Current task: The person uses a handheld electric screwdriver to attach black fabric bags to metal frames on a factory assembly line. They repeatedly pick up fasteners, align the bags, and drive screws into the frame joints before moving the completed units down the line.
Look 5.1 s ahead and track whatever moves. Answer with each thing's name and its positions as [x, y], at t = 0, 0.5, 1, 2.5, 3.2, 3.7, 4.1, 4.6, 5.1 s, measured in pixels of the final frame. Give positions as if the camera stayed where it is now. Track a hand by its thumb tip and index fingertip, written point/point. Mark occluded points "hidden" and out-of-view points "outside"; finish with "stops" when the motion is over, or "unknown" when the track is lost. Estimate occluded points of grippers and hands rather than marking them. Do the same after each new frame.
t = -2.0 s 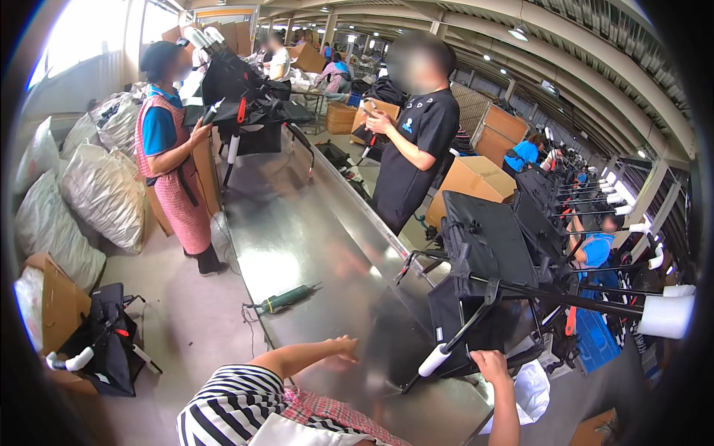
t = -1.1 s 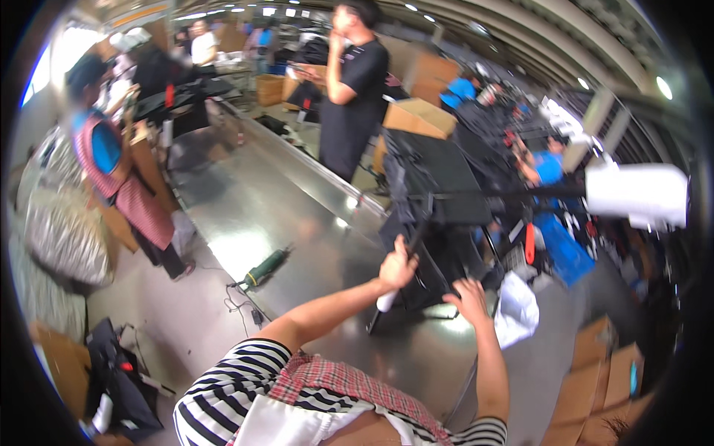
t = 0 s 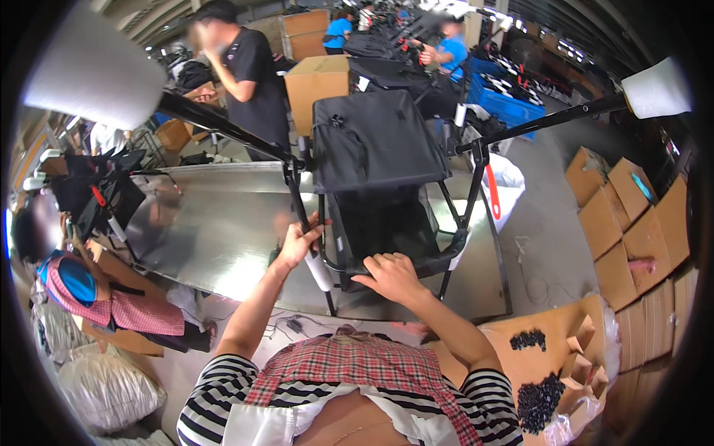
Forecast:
green electric screwdriver: [282, 241] [282, 241] [282, 241] [293, 367] [194, 372] [171, 320] [182, 308] [201, 302] [198, 295]
black stroller frame with fabric: [379, 178] [401, 185] [408, 185] [380, 172] stops
small black fastener with screw: hidden hidden hidden hidden [401, 242] [360, 231] [366, 233] [367, 231] [353, 227]
left hand: [321, 227]/[323, 214] [339, 226]/[343, 209] [323, 234]/[324, 222] [319, 339]/[316, 344] [344, 340]/[355, 272] [315, 329]/[314, 263] [311, 330]/[315, 263] [314, 326]/[311, 261] [291, 321]/[317, 265]
right hand: [355, 279]/[375, 267] [370, 279]/[389, 270] [380, 276]/[395, 264] [529, 331]/[531, 333] [405, 237]/[402, 238] [360, 219]/[361, 226] [367, 220]/[367, 228] [365, 222]/[368, 228] [351, 216]/[356, 222]

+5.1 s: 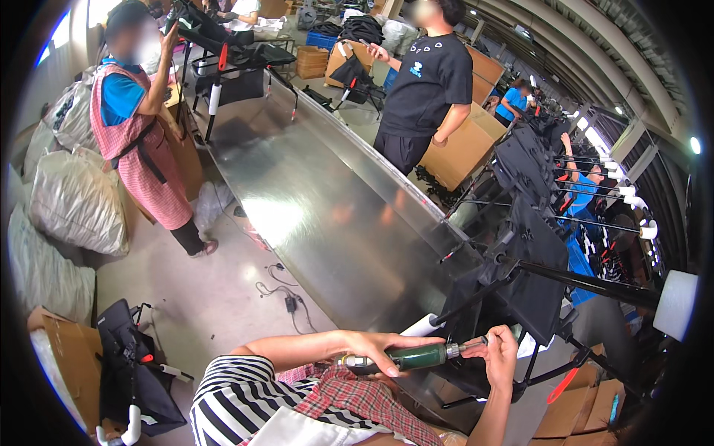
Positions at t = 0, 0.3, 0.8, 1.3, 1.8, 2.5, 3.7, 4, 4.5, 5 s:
green electric screwdriver: [408, 359] [412, 345] [416, 336] [411, 336] [401, 301] [457, 266] [450, 276] [432, 324] [443, 307] [470, 304]
black stroller frame with fabric: [515, 295] [515, 295] [515, 295] [515, 295] [513, 286] [523, 250] [519, 313] [498, 354] [524, 344] [530, 340]
small black fastener with screw: [485, 339] [484, 332] [482, 319] [481, 324] [462, 278] [507, 233] [508, 179] [517, 180] [541, 184] [558, 204]
left hand: [396, 380]/[438, 344] [400, 374]/[438, 320] [394, 368]/[438, 319] [387, 359]/[437, 323] [372, 319]/[422, 286] [444, 281]/[473, 250] [446, 308]/[458, 222] [410, 365]/[455, 284] [412, 369]/[456, 257] [445, 357]/[483, 246]
right hand: [493, 333]/[489, 337] [458, 338]/[458, 338] [494, 312]/[485, 318] [485, 316]/[481, 323] [516, 231]/[524, 224] [460, 362]/[467, 343] [572, 362]/[595, 313] [444, 416]/[486, 370] [607, 303]/[645, 290] [620, 276]/[626, 264]

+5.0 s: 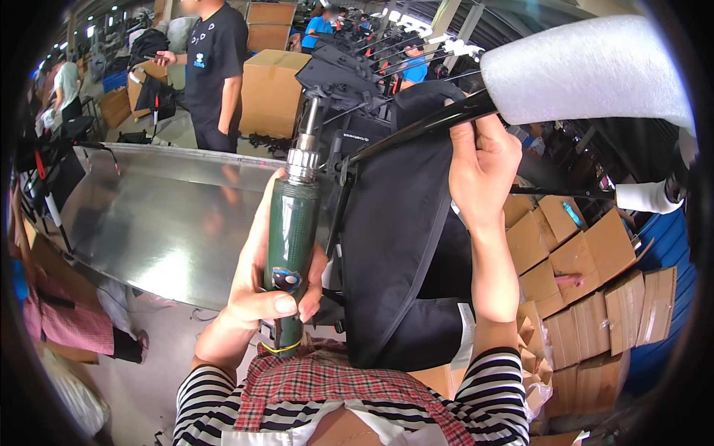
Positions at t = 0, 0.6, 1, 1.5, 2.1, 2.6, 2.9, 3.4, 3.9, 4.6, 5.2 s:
green electric screwdriver: [291, 240] [307, 248] [339, 273] [362, 270] [371, 284] [387, 328] [379, 309] [379, 308] [378, 311] [397, 330] [344, 306]
black stroller frame with fabric: [404, 223] [404, 219] [409, 227] [415, 227] [420, 232] [387, 238] stops
small black fastener with screw: [316, 95] [345, 112] [413, 152] [428, 141] [424, 135] hidden hidden hidden hidden hidden hidden
small black fastener with screw: hidden hidden hidden hidden hidden hidden hidden hidden hidden [476, 249] [439, 199]
left hand: [294, 304]/[280, 179] [315, 316]/[299, 185] [341, 349]/[341, 210] [363, 341]/[371, 212] [374, 336]/[376, 213] [367, 388]/[397, 275] [385, 363]/[373, 261] [381, 358]/[376, 263] [383, 360]/[373, 259] [387, 394]/[406, 285] [319, 386]/[352, 242]
right hand: [447, 113]/[448, 99] [399, 149]/[405, 118] [427, 141]/[425, 106] [443, 141]/[425, 104] [443, 142]/[426, 109] [506, 279]/[505, 275] [459, 348]/[464, 345] [457, 348]/[462, 343] [457, 336]/[462, 337] [472, 255]/[477, 234] [453, 241]/[477, 197]

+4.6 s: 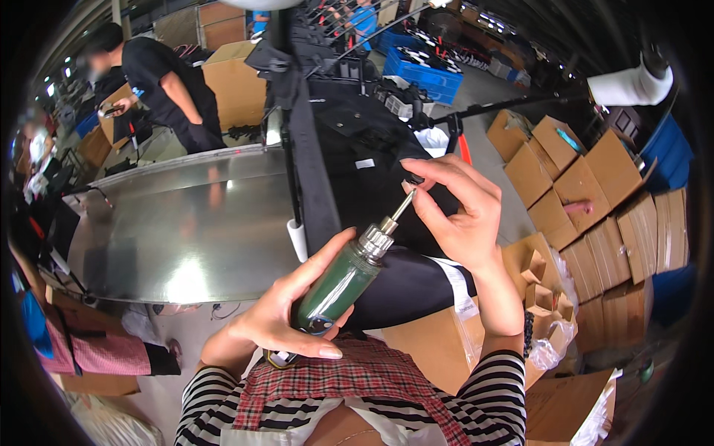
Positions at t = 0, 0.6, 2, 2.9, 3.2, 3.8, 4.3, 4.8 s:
green electric screwdriver: [339, 285] [267, 267] [218, 213] [193, 213] [205, 177] [205, 165] [249, 246] [264, 249]
black stroller frame with fabric: [363, 178] [363, 178] [364, 185] [343, 207] [347, 200] [343, 188] [342, 196] [347, 198]
small black fastener with screw: [414, 181] [337, 133] [212, 77] hidden hidden [179, 37] [257, 121] [258, 117]
left hand: [339, 358]/[346, 235] [254, 350]/[274, 201] [220, 255]/[208, 163] [200, 236]/[171, 149] [218, 185]/[179, 110] [236, 189]/[176, 115] [279, 286]/[233, 187] [286, 272]/[258, 183]
right hand: [414, 189]/[407, 162] [357, 174]/[357, 116] [303, 86]/[293, 81] [264, 141]/[269, 127] [266, 126]/[275, 121] [257, 114]/[262, 93] [269, 115]/[260, 93] [277, 115]/[259, 93]

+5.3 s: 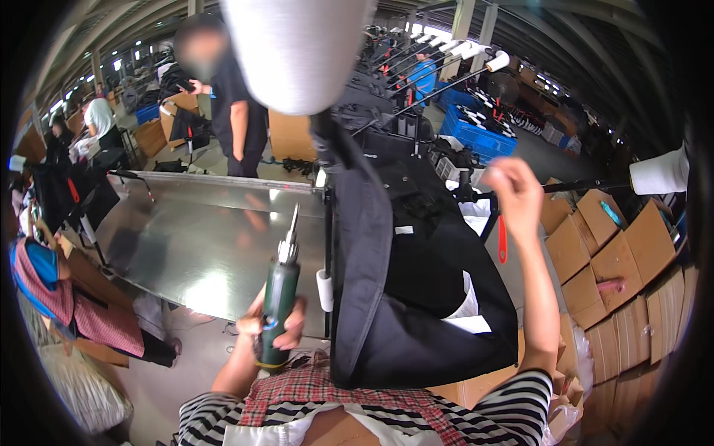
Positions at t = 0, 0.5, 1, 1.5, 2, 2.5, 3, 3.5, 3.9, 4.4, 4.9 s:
green electric screwdriver: [278, 303] [261, 365] [254, 353] [294, 324] [317, 309] [321, 340] [331, 359] [367, 365] [378, 364] [403, 343] [353, 318]
black stroller frame with fabric: [407, 251] [355, 231] [173, 198] [150, 186] stops
black stroller frame with fabric: [367, 113] [367, 113] [367, 113] [367, 113] [386, 117] [404, 186] [405, 213] [400, 205] stops
small black fastener with screw: hidden hidden hidden hidden hidden hidden hidden hidden hidden [449, 283] [404, 259]
left hand: [254, 329]/[293, 286] [268, 345]/[267, 328] [262, 354]/[260, 341] [302, 326]/[300, 320] [327, 310]/[320, 307] [329, 346]/[327, 333] [334, 367]/[338, 352] [375, 375]/[369, 358] [386, 378]/[382, 351] [406, 381]/[409, 312] [353, 357]/[362, 291]
right hand: [488, 175]/[491, 169] [446, 188]/[446, 168] [223, 171]/[238, 142] [384, 177]/[392, 179] [421, 141]/[420, 148] [352, 209]/[356, 206] [397, 319]/[404, 302] [494, 368]/[497, 365] [504, 348]/[504, 348] [456, 276]/[451, 276] [405, 254]/[405, 256]

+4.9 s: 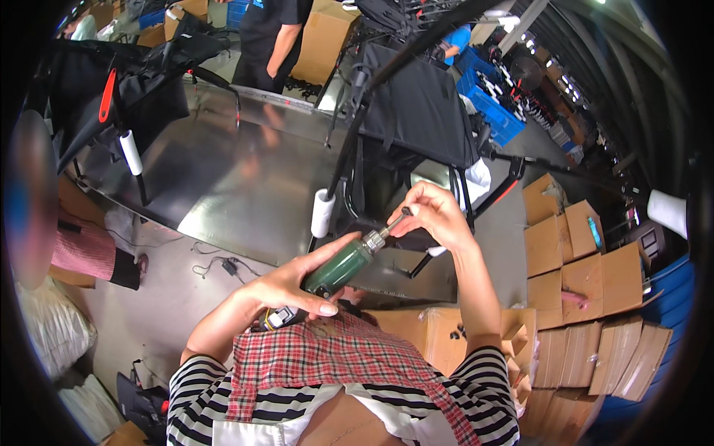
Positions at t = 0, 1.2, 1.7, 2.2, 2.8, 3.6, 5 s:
green electric screwdriver: [340, 269] [268, 146] [323, 142] [305, 144] [308, 163] [415, 201] [444, 201]
black stroller frame with fabric: [407, 139] [381, 101] [383, 89] [409, 116] [436, 192] [506, 187] [490, 177]
small black fastener with screw: [407, 211] [308, 87] [356, 76] [323, 70] [310, 30] [426, 118] [495, 148]
left hand: [336, 316]/[354, 237] [248, 167]/[289, 126] [313, 161]/[334, 120] [309, 165]/[310, 118] [309, 212]/[311, 132] [429, 227]/[400, 165] [445, 244]/[447, 168]
right hand: [409, 205]/[409, 208] [407, 126]/[417, 125] [392, 173]/[387, 171] [382, 66]/[384, 62] [422, 323]/[421, 267] [528, 133]/[527, 127] [503, 145]/[505, 132]

